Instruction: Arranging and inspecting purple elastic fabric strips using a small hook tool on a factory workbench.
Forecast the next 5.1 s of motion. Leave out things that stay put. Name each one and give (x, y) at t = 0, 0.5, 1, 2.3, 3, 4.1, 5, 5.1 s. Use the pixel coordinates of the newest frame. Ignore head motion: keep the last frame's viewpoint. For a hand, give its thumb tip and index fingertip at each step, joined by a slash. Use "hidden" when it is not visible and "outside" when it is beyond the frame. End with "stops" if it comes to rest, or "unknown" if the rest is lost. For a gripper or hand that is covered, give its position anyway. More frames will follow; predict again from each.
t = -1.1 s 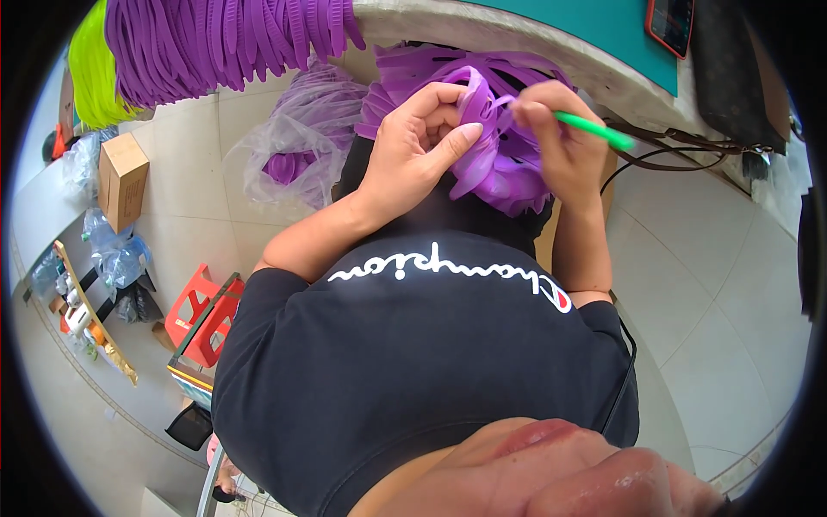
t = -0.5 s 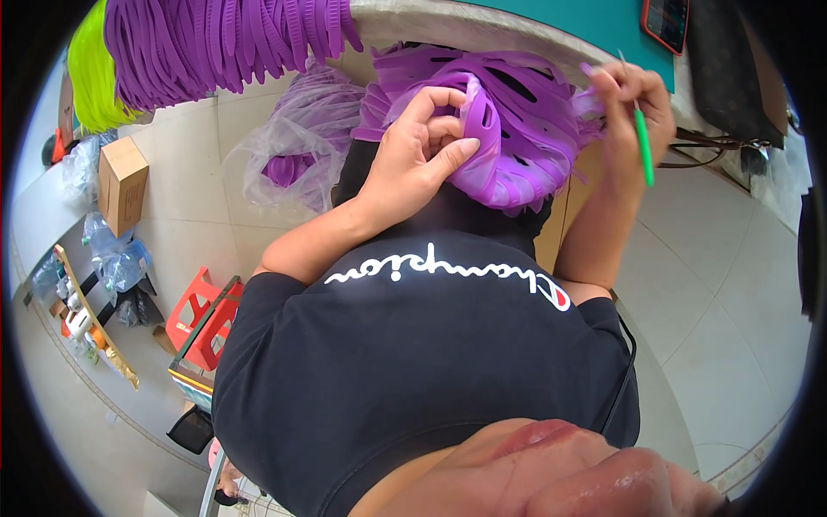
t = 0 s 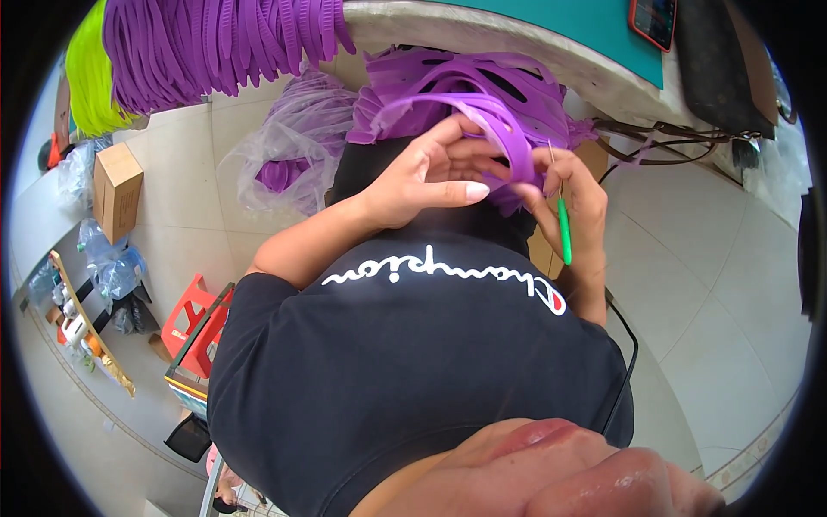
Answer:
green-handled hook tool: (562, 213) (632, 263) (592, 122) (565, 71) (619, 103) (550, 161) (576, 122) (648, 141)
bunch of purple elastic strips: (485, 123) (484, 165) (474, 114) (476, 101) (494, 116) (466, 130) (488, 140) (491, 150)
left hand: (482, 187)/(497, 132) (392, 84)/(418, 77) (442, 110)/(437, 51) (469, 72)/(464, 50) (489, 105)/(485, 89) (463, 71)/(469, 68) (476, 108)/(466, 75) (460, 110)/(451, 67)
right hand: (532, 184)/(561, 183) (597, 255)/(616, 255) (526, 87)/(567, 91) (519, 64)/(517, 61) (562, 43)/(577, 39) (500, 113)/(507, 96) (530, 109)/(561, 109) (603, 135)/(626, 127)

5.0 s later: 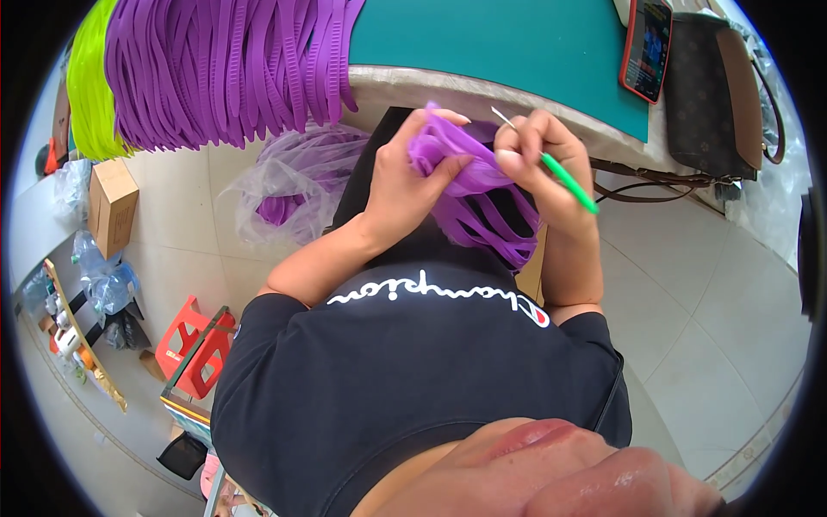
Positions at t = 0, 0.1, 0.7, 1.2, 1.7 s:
green-handled hook tool: (553, 167) (617, 181) hidden hidden hidden
bunch of purple elastic strips: (476, 184) (478, 192) (442, 197) (453, 193) (449, 208)
single purple elastic strip: hidden (523, 165) (601, 188) (637, 229) (662, 225)
left hand: (465, 152)/(457, 121) (450, 151)/(442, 110) (320, 150)/(300, 144) (354, 161)/(350, 150) (530, 215)/(544, 162)
right hand: (513, 157)/(540, 155) (576, 179)/(599, 168) (773, 284)/(767, 285) unknown

